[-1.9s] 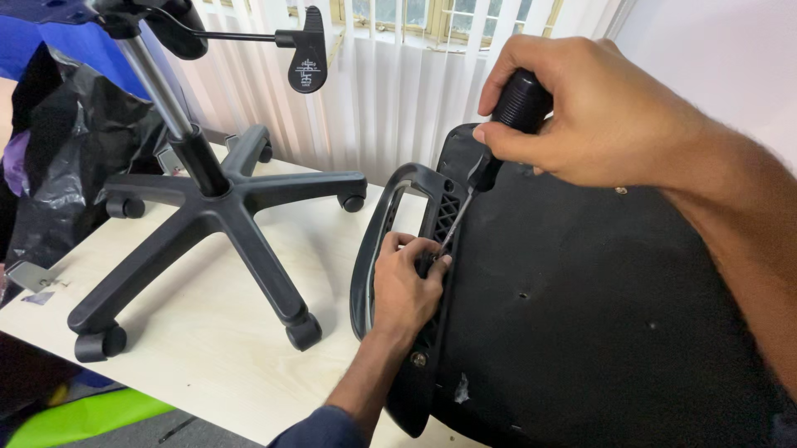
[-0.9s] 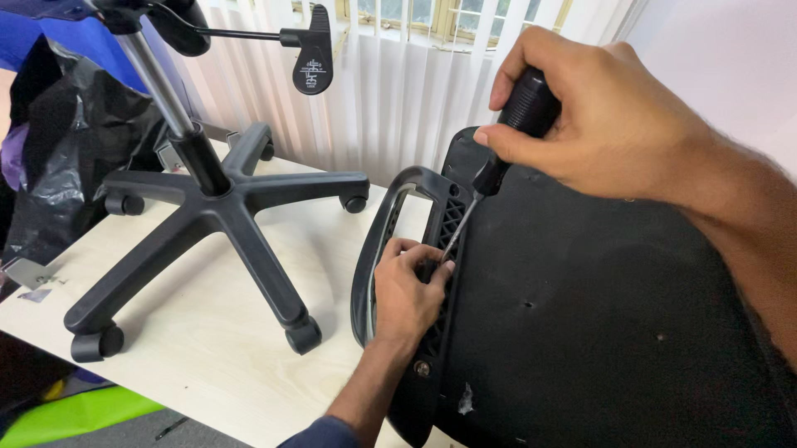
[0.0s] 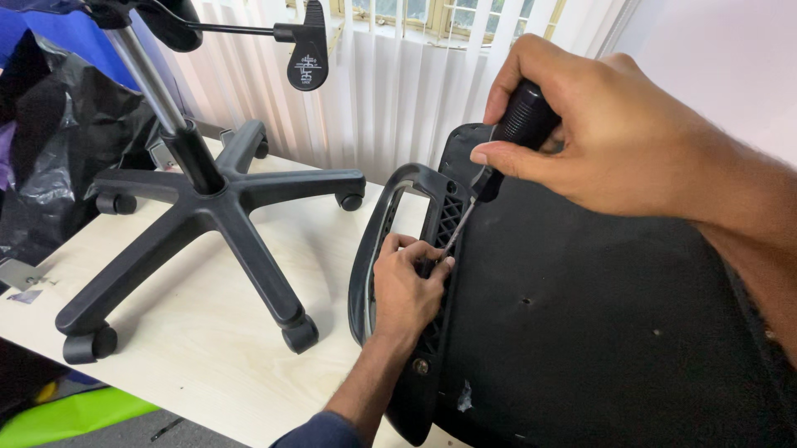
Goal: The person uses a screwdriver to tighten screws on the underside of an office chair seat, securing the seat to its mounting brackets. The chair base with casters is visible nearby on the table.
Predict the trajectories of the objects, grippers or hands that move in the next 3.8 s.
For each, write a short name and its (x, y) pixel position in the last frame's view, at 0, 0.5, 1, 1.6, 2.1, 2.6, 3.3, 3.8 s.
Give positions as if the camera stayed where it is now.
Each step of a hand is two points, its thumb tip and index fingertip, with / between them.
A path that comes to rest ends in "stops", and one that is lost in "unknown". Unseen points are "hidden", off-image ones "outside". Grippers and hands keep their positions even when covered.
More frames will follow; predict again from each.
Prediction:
black-handled screwdriver: (492, 174) (510, 177) (497, 162) stops
left hand: (450, 261)/(440, 257) (451, 263)/(442, 256) (451, 260)/(438, 254) (447, 261)/(435, 257) (450, 263)/(437, 258) (453, 259)/(441, 255) (458, 243)/(465, 241) (454, 250)/(465, 250)
right hand: (485, 150)/(504, 112) (511, 156)/(524, 128) (490, 112)/(535, 101) (490, 119)/(530, 106) (487, 127)/(510, 115) (491, 154)/(500, 138) (474, 153)/(498, 130) (493, 155)/(510, 144)

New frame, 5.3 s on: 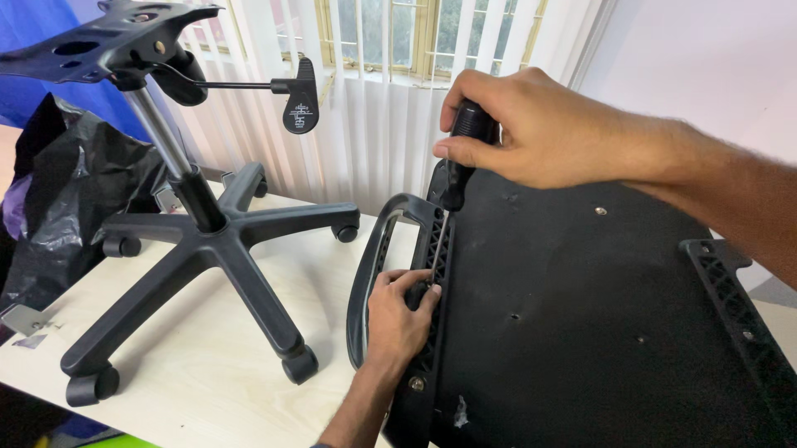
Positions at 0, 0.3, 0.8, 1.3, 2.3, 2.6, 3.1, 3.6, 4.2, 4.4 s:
black-handled screwdriver: (456, 184) (453, 194) (472, 194) (468, 196) (466, 197) (462, 196) (459, 188) (458, 194) (464, 198) (465, 196)
left hand: (437, 288)/(429, 274) (436, 290)/(428, 274) (436, 293)/(431, 276) (434, 288)/(429, 271) (430, 284)/(429, 276) (431, 281)/(429, 275) (434, 283)/(429, 277) (442, 292)/(420, 263) (450, 292)/(421, 305) (448, 293)/(433, 315)
right hand: (443, 153)/(445, 120) (439, 167)/(449, 144) (486, 176)/(482, 162) (444, 178)/(461, 151) (508, 180)/(495, 181) (479, 194)/(451, 163) (461, 156)/(474, 133) (460, 177)/(465, 160) (460, 166)/(472, 157) (463, 164)/(472, 156)

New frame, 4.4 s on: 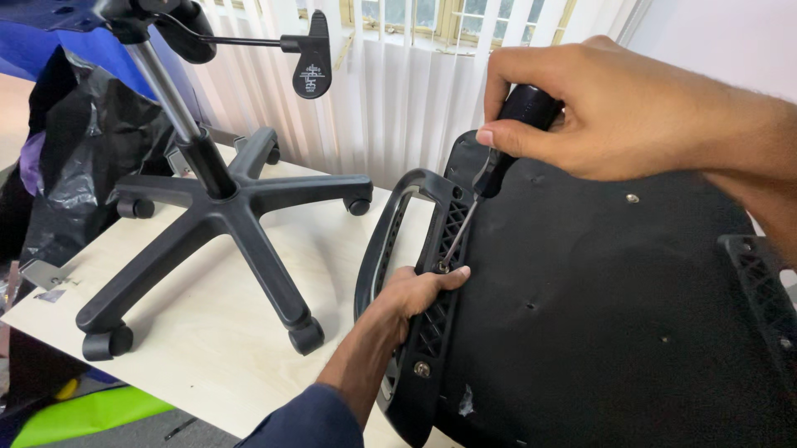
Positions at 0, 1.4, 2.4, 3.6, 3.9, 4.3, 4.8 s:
black-handled screwdriver: (492, 172) (489, 177) (493, 176) (516, 180) (510, 171) (500, 169) (500, 171)
left hand: (464, 273)/(446, 295) (465, 275)/(433, 286) (463, 274)/(432, 285) (461, 282)/(422, 256) (458, 284)/(447, 303) stops
right hand: (492, 135)/(502, 127) (493, 164)/(478, 108) (507, 170)/(493, 125) (523, 153)/(535, 118) (511, 142)/(529, 101) (499, 120)/(515, 106) (507, 152)/(500, 135)

